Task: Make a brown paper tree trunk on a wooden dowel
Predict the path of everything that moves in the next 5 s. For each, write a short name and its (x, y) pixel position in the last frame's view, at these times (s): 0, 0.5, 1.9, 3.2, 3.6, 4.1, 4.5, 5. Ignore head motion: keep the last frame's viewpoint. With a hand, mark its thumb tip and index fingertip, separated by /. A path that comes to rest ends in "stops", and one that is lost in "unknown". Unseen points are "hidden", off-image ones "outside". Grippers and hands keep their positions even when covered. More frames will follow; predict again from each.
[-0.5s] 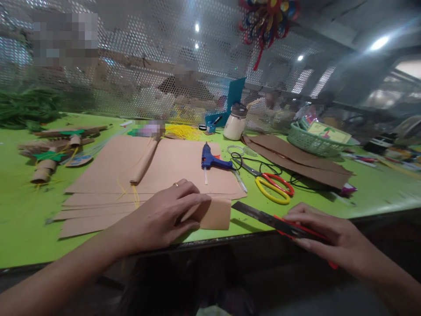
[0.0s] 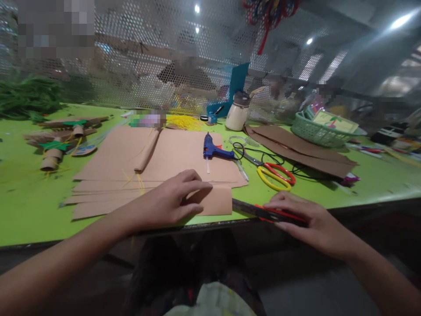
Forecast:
red utility knife: (271, 214) (278, 230) (274, 241) (262, 241) (250, 244) (240, 251) (234, 257) (222, 257)
wide brown paper strip: (212, 201) (217, 210) (215, 212) (209, 218) stops
left hand: (200, 205)/(211, 195) (210, 210)/(208, 214) (209, 211)/(215, 208) (194, 218)/(201, 222) (190, 218)/(199, 221) stops
right hand: (279, 225)/(267, 213) (292, 243)/(263, 220) (280, 248)/(261, 225) (266, 246)/(250, 229) (253, 247)/(237, 229) (244, 256)/(229, 236) (239, 263)/(223, 244) (227, 264)/(213, 248)

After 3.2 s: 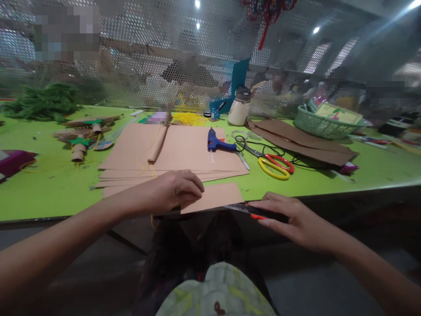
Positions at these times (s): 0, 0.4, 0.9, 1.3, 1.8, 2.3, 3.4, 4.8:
red utility knife: (258, 212) (247, 213) (239, 218) (235, 222) (225, 222) (223, 222) (269, 151) hidden
wide brown paper strip: (213, 197) (213, 198) (213, 198) (212, 200) (212, 199) (211, 198) (211, 192) (197, 131)
left hand: (200, 197)/(206, 201) (196, 198)/(204, 201) (196, 197)/(203, 201) (196, 198)/(202, 203) (195, 198)/(202, 203) (195, 198)/(202, 203) (194, 196)/(199, 195) (189, 129)/(190, 129)
right hand: (263, 221)/(249, 208) (251, 220)/(238, 207) (243, 227)/(230, 213) (239, 231)/(226, 218) (229, 232)/(217, 222) (228, 235)/(216, 224) (269, 145)/(269, 140) (260, 113)/(255, 119)

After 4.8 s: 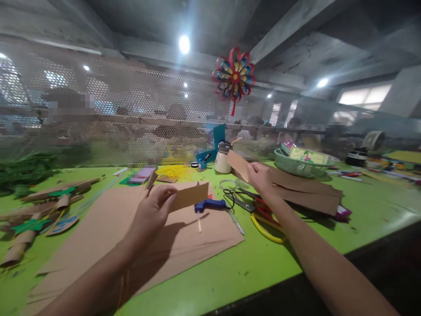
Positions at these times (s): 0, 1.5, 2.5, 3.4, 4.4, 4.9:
wide brown paper strip: (186, 197) (206, 188) (195, 203) (213, 184) (190, 237) (187, 246)
narrow brown paper strip: (239, 165) hidden (238, 191) stops
brown paper-wrapped dowel with yellow string: (149, 184) (149, 184) (134, 215) (203, 185) (171, 245) (170, 253)
left hand: (177, 197)/(178, 195) (131, 181)/(129, 188) (157, 171)/(154, 172) (225, 131)/(228, 127) (168, 182)/(163, 182) (161, 185)/(157, 187)
right hand: (247, 168)/(244, 173) (208, 185)/(214, 196) (200, 198)/(208, 211) (214, 182)/(212, 185) (190, 226)/(182, 230) (180, 243)/(179, 240)

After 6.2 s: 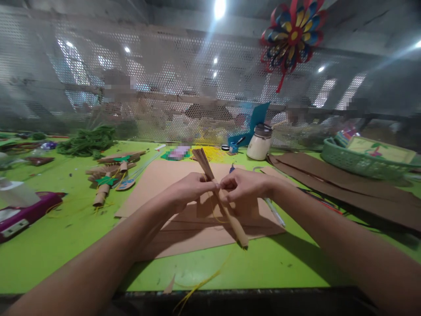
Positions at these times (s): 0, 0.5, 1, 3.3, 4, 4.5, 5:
wide brown paper strip: (229, 204) (226, 183) (219, 181) hidden (200, 205) (200, 206) (192, 204)
brown paper-wrapped dowel with yellow string: (222, 197) (216, 189) (213, 179) hidden (188, 204) (186, 204) (182, 203)
left hand: (222, 188)/(222, 192) (218, 180)/(215, 183) (213, 168)/(209, 169) unknown
right hand: (225, 202)/(228, 201) (218, 184)/(217, 182) (228, 173)/(228, 180) (274, 203)/(271, 216) (294, 215)/(284, 209) (220, 189)/(214, 217) (226, 201)/(239, 219)

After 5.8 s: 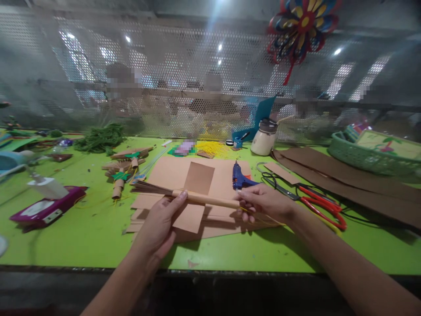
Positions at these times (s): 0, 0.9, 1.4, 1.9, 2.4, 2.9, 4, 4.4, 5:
wide brown paper strip: (195, 197) (192, 197) (198, 200) (210, 201) (211, 201) (216, 198) (219, 197) (221, 193) (221, 202)
brown paper-wrapped dowel with yellow string: (189, 196) (187, 195) (188, 198) (190, 200) (189, 200) (190, 195) (191, 196) (197, 190) (201, 205)
left hand: (191, 193)/(190, 195) (186, 194)/(187, 194) (193, 195)/(193, 195) (206, 196)/(207, 196) (210, 199)/(209, 196) (213, 194)/(214, 188) (216, 195)/(217, 192) (211, 207)/(215, 201) unknown
right hand: (236, 198)/(236, 210) (231, 199)/(238, 206) (230, 201)/(232, 206) (230, 203)/(234, 206) (231, 201)/(235, 206) (227, 190)/(225, 195) (222, 199)/(223, 209) (225, 194)/(232, 204) (223, 202)/(236, 212)

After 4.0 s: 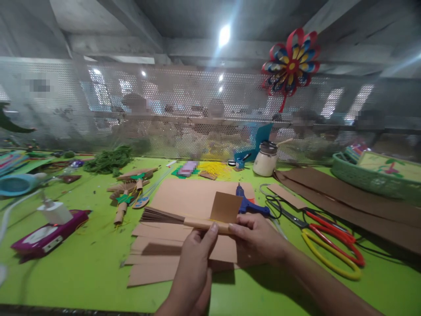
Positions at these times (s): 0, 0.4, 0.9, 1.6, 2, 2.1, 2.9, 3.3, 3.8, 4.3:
wide brown paper strip: (224, 224) (227, 219) (227, 230) (225, 227) (225, 229) (225, 229) (221, 229) (220, 230) (221, 233) (219, 234)
brown paper-wrapped dowel with yellow string: (197, 223) (202, 216) (206, 233) (209, 229) (210, 230) (210, 231) (209, 228) (207, 230) (210, 233) (212, 232)
left hand: (222, 223)/(222, 218) (217, 236)/(221, 229) unknown
right hand: (228, 227)/(229, 238) (230, 221)/(239, 232) (229, 230)/(243, 242) (227, 227)/(232, 237) (230, 228)/(230, 235) (230, 229)/(231, 237) (242, 227)/(240, 231) (247, 223)/(244, 222) (246, 229)/(236, 228) (248, 235)/(245, 239)

